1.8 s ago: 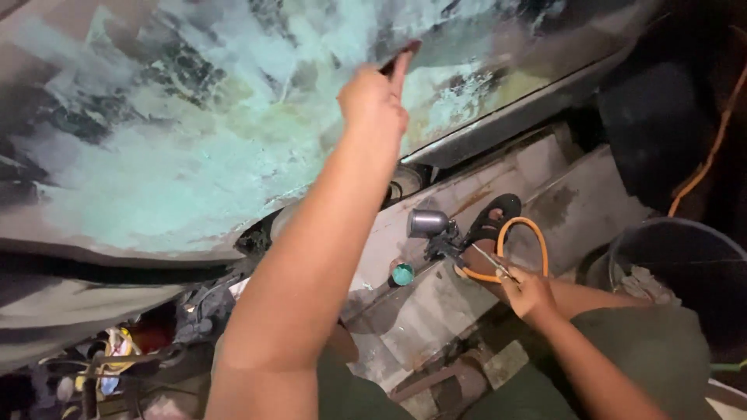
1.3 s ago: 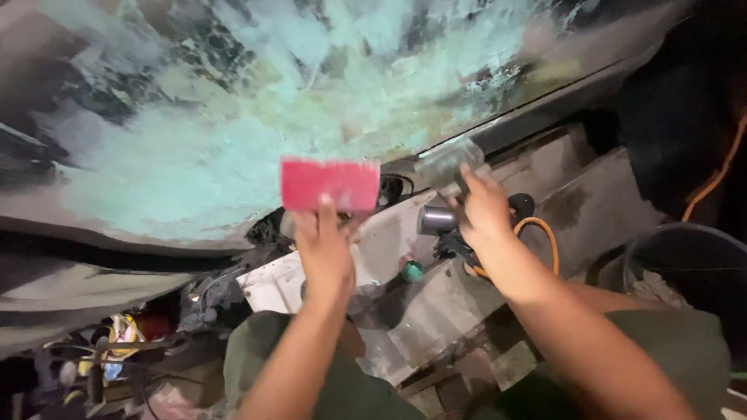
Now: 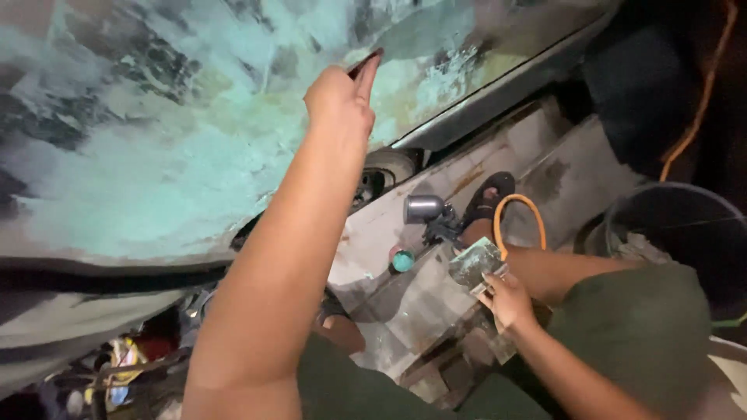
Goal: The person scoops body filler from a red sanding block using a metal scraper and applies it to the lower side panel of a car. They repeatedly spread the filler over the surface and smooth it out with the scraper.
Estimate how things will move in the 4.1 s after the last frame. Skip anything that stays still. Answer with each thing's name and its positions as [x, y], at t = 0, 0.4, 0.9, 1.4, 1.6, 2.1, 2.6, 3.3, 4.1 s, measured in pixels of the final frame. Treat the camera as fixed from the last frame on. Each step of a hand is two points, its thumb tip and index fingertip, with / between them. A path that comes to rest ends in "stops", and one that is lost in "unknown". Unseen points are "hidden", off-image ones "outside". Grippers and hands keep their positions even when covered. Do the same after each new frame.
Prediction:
red plastic spreader: [364, 63] [211, 148] [352, 240] [346, 238] [335, 240] [366, 153] [360, 36] [327, 230] [365, 110]
metal scraper: [477, 266] [440, 210] [357, 68] [363, 75] [359, 87] [441, 225] [479, 259] [368, 67] [438, 234]
left hand: [349, 55]/[360, 48] [225, 175]/[245, 174] [352, 252]/[356, 242] [345, 247]/[346, 245] [333, 247]/[335, 244] [361, 155]/[362, 161] [330, 52]/[339, 47] [303, 254]/[323, 218] [360, 121]/[369, 121]
right hand: [485, 269]/[484, 270] [455, 229]/[450, 220] [358, 58]/[357, 63] [397, 105]/[361, 83] [370, 119]/[349, 98] [453, 236]/[442, 215] [487, 271]/[490, 284] [381, 98]/[353, 85] [448, 245]/[441, 231]

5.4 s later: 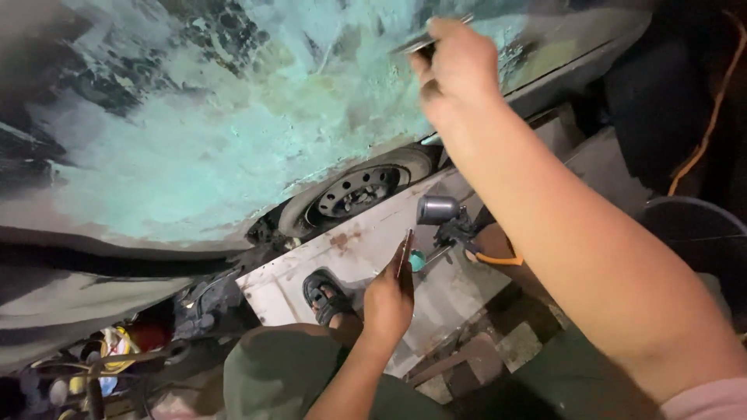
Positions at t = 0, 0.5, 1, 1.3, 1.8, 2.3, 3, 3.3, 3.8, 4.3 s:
red plastic spreader: [404, 253] [390, 92] [417, 84] [420, 112] [392, 229] [398, 292] [412, 306] [410, 307] [391, 301] [393, 305]
metal scraper: [427, 41] [536, 134] [537, 201] [534, 219] [525, 250] [471, 283] [458, 285] [484, 269] [475, 288] [471, 288]
left hand: [409, 266]/[404, 234] [351, 139]/[388, 77] [400, 100]/[416, 72] [406, 124]/[419, 100] [385, 242]/[392, 244] [397, 313]/[399, 296] [415, 329]/[416, 345] [399, 324]/[423, 314] [379, 324]/[398, 296] [386, 328]/[404, 300]
right hand: [438, 26]/[432, 14] [553, 154]/[555, 165] [550, 212]/[548, 221] [545, 232]/[545, 232] [531, 249]/[528, 246] [490, 284]/[499, 286] [469, 279]/[472, 285] [502, 271]/[505, 265] [493, 285]/[494, 268] [483, 284]/[485, 279]

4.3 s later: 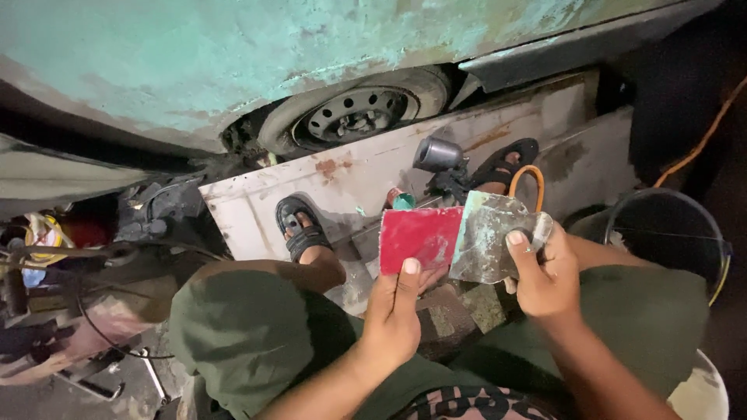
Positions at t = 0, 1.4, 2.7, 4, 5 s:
red plastic spreader: [420, 240] [423, 243] [429, 242] [427, 241] [439, 249]
metal scraper: [497, 238] [482, 248] [487, 249] [521, 240] [542, 242]
left hand: [412, 265]/[429, 237] [426, 270]/[442, 267] [431, 276]/[435, 305] [435, 263]/[441, 247] [410, 268]/[437, 241]
right hand: [516, 235]/[514, 230] [499, 248]/[506, 256] [508, 253]/[522, 264] [544, 243]/[546, 242] [569, 236]/[554, 231]

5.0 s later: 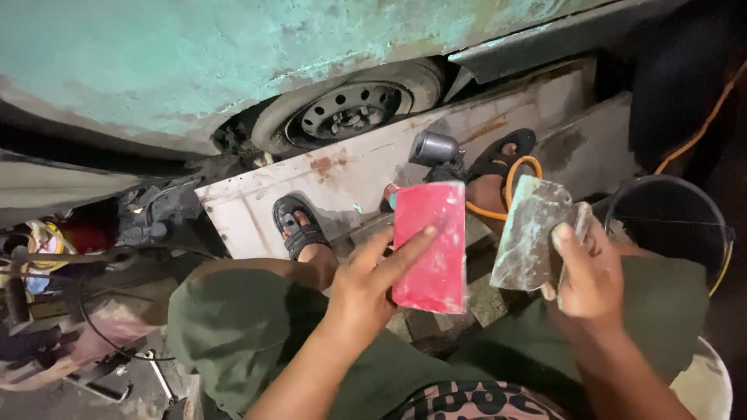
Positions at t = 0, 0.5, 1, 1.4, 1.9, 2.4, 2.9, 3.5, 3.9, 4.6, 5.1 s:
red plastic spreader: [430, 246] [433, 251] [405, 228] [424, 231] [429, 239] [425, 239] [419, 240] [420, 241] [421, 244] [417, 242] [414, 247]
metal scraper: [535, 236] [520, 236] [494, 245] [512, 232] [515, 228] [506, 230] [492, 238] [481, 242] [479, 246] [471, 249] [458, 258]
left hand: [402, 266]/[426, 238] [407, 248]/[410, 219] [380, 232]/[368, 207] [410, 251]/[412, 245] [417, 263]/[431, 249] [415, 259]/[427, 241] [418, 261]/[421, 254] [422, 266]/[413, 281] [424, 265]/[416, 281] [427, 265]/[418, 282] [428, 265]/[423, 274]
right hand: [561, 229]/[547, 224] [546, 230]/[541, 230] [522, 243]/[523, 257] [540, 223]/[543, 233] [539, 217]/[540, 210] [525, 218]/[525, 212] [510, 226]/[513, 221] [498, 233]/[509, 242] [493, 235]/[501, 237] [485, 240]/[492, 233] [477, 250]/[489, 247]

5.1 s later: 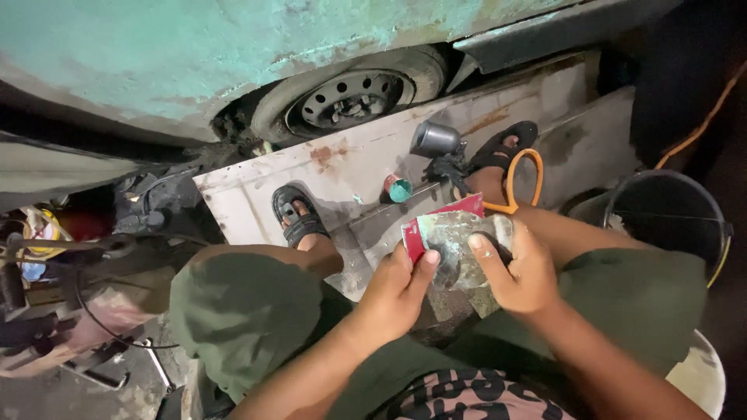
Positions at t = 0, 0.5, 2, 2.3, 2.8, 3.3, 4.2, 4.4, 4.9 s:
red plastic spreader: [416, 237] [439, 222] [429, 246] [433, 247] [442, 242] [425, 229] [440, 241] [446, 238] [457, 273]
metal scraper: [460, 249] [531, 217] [495, 243] [508, 237] [497, 239] [507, 236] [501, 240] [494, 236] [524, 238]
left hand: [430, 255]/[425, 264] [434, 253]/[441, 225] [452, 270]/[447, 261] [438, 260]/[427, 246] [441, 261]/[442, 253] [424, 240]/[432, 221] [439, 257]/[442, 247] [443, 261]/[443, 223] [453, 288]/[472, 260]
right hand: [480, 241]/[492, 238] [554, 207]/[560, 196] [517, 237]/[517, 229] [533, 230]/[534, 237] [525, 221]/[522, 239] [541, 224]/[542, 239] [522, 228]/[518, 235] [516, 225]/[505, 222] [543, 216]/[534, 203]

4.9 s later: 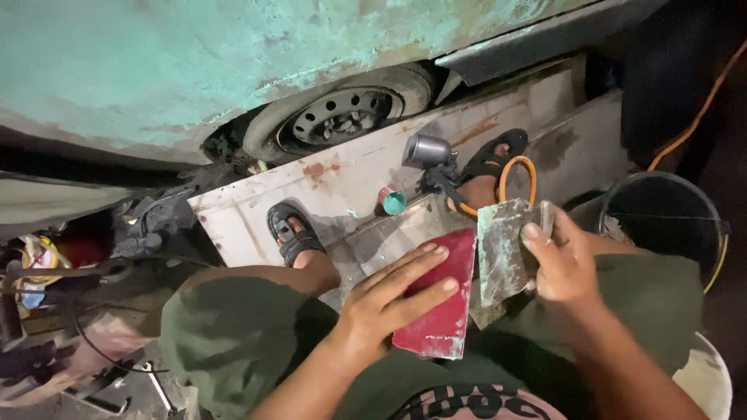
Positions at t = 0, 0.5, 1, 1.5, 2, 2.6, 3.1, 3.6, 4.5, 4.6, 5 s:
red plastic spreader: [438, 294] [437, 308] [451, 316] [450, 314] [440, 290] [433, 268] [435, 257] [430, 274] [420, 271] [418, 272] [423, 276]
metal scraper: [511, 250] [515, 263] [524, 260] [528, 286] [520, 305] [498, 313] [489, 318] [533, 237] [469, 274] [468, 274] [474, 277]
left hand: [436, 309]/[451, 281] [430, 304]/[454, 293] [443, 319]/[471, 310] [444, 309]/[462, 306] [429, 292]/[450, 281] [418, 279]/[442, 266] [401, 266]/[427, 246] [413, 262]/[417, 247] [405, 259]/[412, 241] [406, 260]/[411, 242] [409, 266]/[413, 247]
right hand: [528, 227]/[520, 214] [531, 234]/[527, 232] [543, 236]/[562, 242] [542, 266]/[544, 259] [532, 292]/[540, 282] [509, 302]/[538, 297] [506, 307]/[524, 303] [558, 247]/[576, 251] [501, 319]/[483, 279] [490, 312]/[482, 280] [491, 324]/[488, 288]

